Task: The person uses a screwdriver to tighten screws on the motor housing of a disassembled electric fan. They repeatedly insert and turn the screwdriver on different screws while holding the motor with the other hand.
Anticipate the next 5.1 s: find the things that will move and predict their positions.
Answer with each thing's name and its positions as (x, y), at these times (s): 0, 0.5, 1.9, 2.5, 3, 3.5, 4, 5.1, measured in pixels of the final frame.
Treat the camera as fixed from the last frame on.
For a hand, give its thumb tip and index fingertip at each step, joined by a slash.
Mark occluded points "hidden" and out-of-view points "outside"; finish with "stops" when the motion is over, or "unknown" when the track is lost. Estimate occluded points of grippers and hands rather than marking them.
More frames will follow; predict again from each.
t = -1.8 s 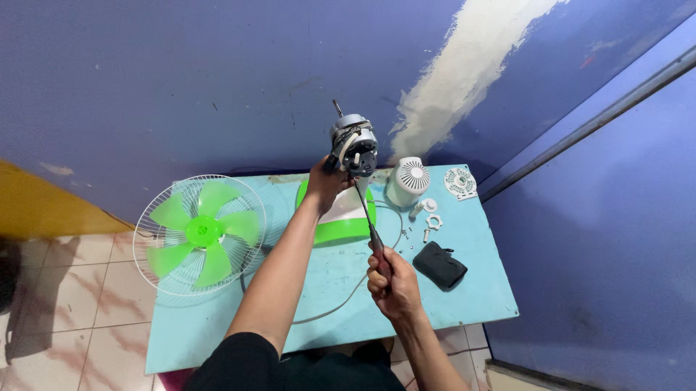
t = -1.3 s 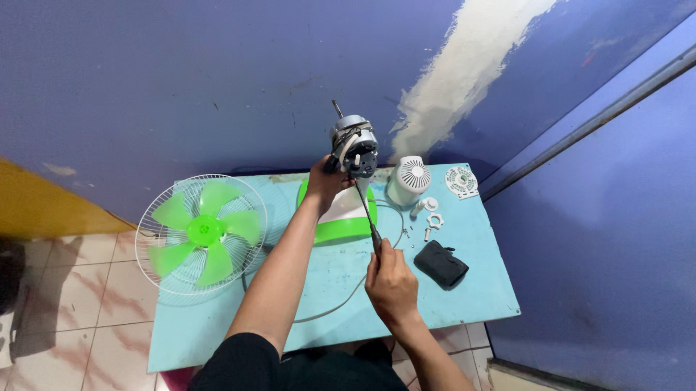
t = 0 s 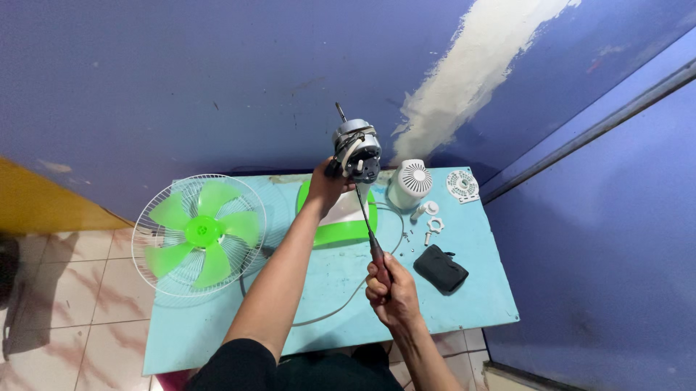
right hand: (387, 256)/(379, 259) (375, 261)/(384, 244) (380, 250)/(373, 258) (363, 256)/(366, 243) (367, 261)/(376, 258) (371, 255)/(365, 249) (380, 260)/(390, 246) (375, 247)/(384, 234)

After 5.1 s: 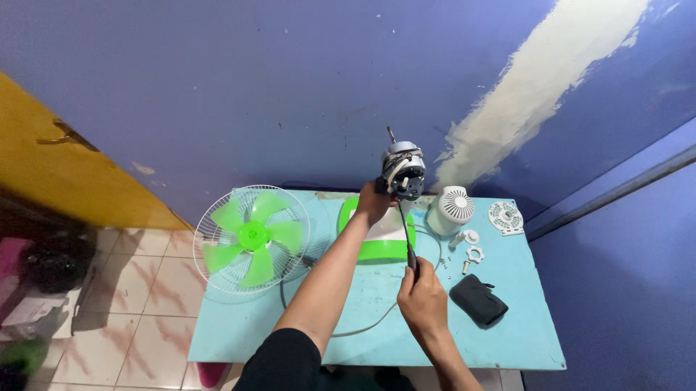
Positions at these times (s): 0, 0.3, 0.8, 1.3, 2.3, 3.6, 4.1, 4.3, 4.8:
right hand: (408, 268)/(418, 256) (410, 268)/(406, 274) (405, 274)/(415, 261) (397, 278)/(408, 272) (401, 276)/(410, 274) (404, 268)/(404, 262) (404, 274)/(411, 272) (412, 273)/(421, 262) (421, 267)/(405, 263)

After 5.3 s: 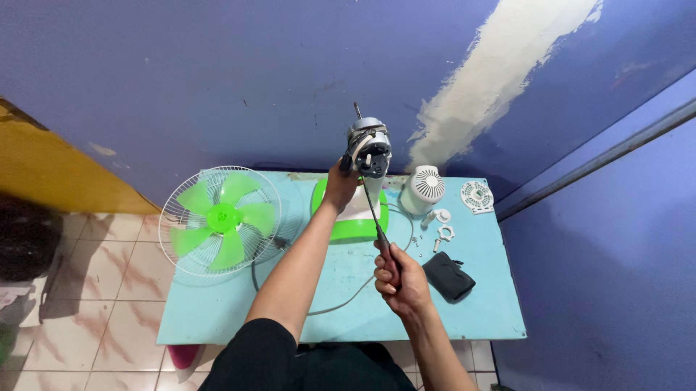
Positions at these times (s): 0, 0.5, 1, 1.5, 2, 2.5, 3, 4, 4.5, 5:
screwdriver with dark red handle: (380, 231) (423, 247) (437, 253) (432, 256) (435, 260) stops
silver and black fan motor: (370, 147) (368, 143) (356, 141) (358, 144) (374, 143) (382, 148) (388, 146) stops
left hand: (360, 166)/(362, 158) (361, 167)/(362, 162) (358, 168)/(360, 167) (359, 171)/(357, 164) (362, 166)/(364, 163) (369, 169)/(367, 153) (378, 170)/(375, 156) (382, 172)/(353, 129) (382, 173)/(353, 129) (364, 178)/(351, 145)
right hand: (394, 245)/(377, 246) (435, 267)/(427, 265) (455, 268)/(453, 254) (453, 264)/(448, 253) (455, 270)/(453, 255) (410, 218)/(420, 198) (382, 170)/(407, 130) (396, 152)/(401, 127) stops

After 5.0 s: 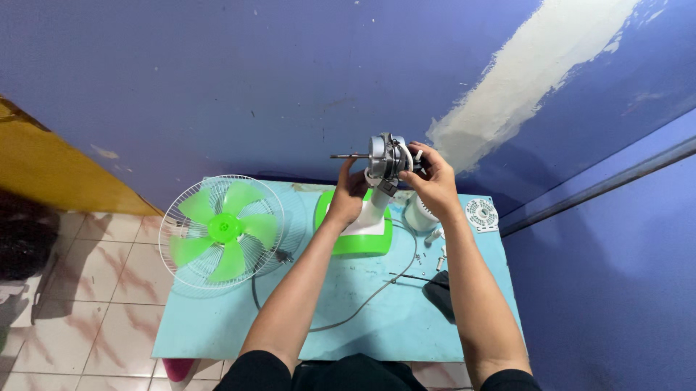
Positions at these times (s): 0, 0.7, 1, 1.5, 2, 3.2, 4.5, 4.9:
small metal screw: hidden hidden hidden hidden hidden (457, 255) (488, 260) (486, 256)
left hand: (366, 191)/(354, 158) (395, 249)/(397, 230) (421, 257)/(423, 235) (433, 263)/(432, 244) (422, 269)/(418, 256) (450, 258)/(451, 248) (487, 269)/(492, 257) (488, 261)/(487, 254)
right hand: (400, 175)/(409, 146) (450, 249)/(459, 228) (483, 270)/(489, 249) (482, 258)/(479, 245) (431, 252)/(427, 247) (458, 257)/(465, 250) (485, 265)/(482, 257) (485, 261)/(481, 255)

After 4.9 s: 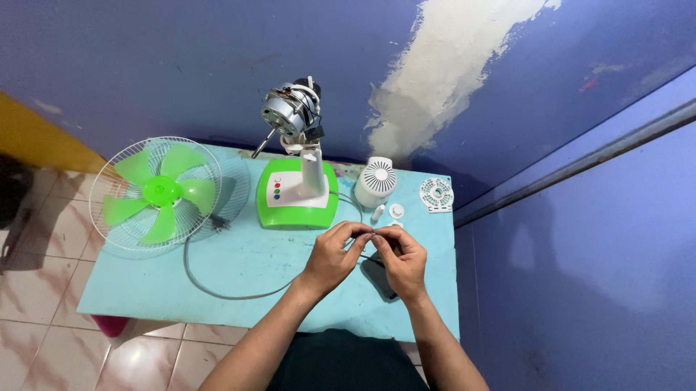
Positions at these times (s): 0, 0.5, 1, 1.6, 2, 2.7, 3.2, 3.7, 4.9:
small metal screw: (373, 232) (381, 226) (371, 242) hidden hidden hidden (363, 234) (374, 211) (342, 145)
left hand: (367, 237)/(369, 230) (348, 217)/(346, 210) (343, 249)/(344, 248) (347, 247)/(348, 246) (340, 255)/(344, 253) (345, 252)/(344, 250) (343, 228)/(341, 223) (338, 166)/(331, 152) (321, 141)/(282, 112)
right hand: (376, 239)/(374, 233) (389, 228)/(388, 224) (372, 246)/(371, 241) (370, 248)/(364, 245) (371, 249)/(364, 244) (366, 244)/(365, 244) (365, 237)/(363, 232) (380, 214)/(378, 208) (349, 147)/(349, 139)

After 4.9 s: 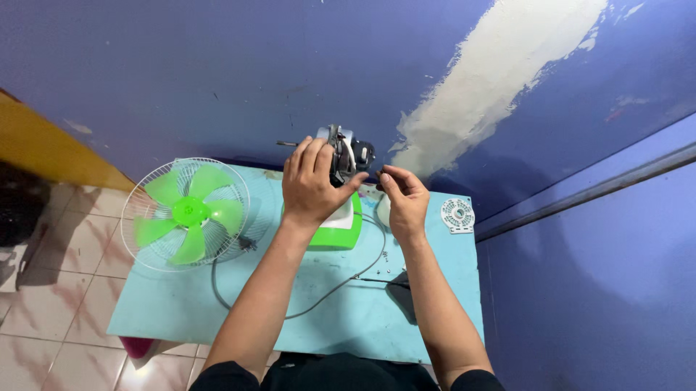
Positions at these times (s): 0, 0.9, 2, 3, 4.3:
screwdriver with dark red handle: (391, 282) (391, 282) (391, 282) (391, 282) (398, 239)
silver and black fan motor: (340, 153) (315, 156) (315, 157) (316, 159) (321, 159)
small metal screw: (378, 174) (336, 167) (331, 164) (340, 168) hidden
left hand: (365, 174)/(330, 146) (329, 186)/(319, 151) (326, 190)/(319, 161) (326, 191)/(320, 168) (331, 189)/(322, 170)
right hand: (385, 176)/(385, 168) (342, 174)/(342, 167) (332, 167)/(337, 163) (345, 173)/(344, 165) (401, 257)/(399, 241)

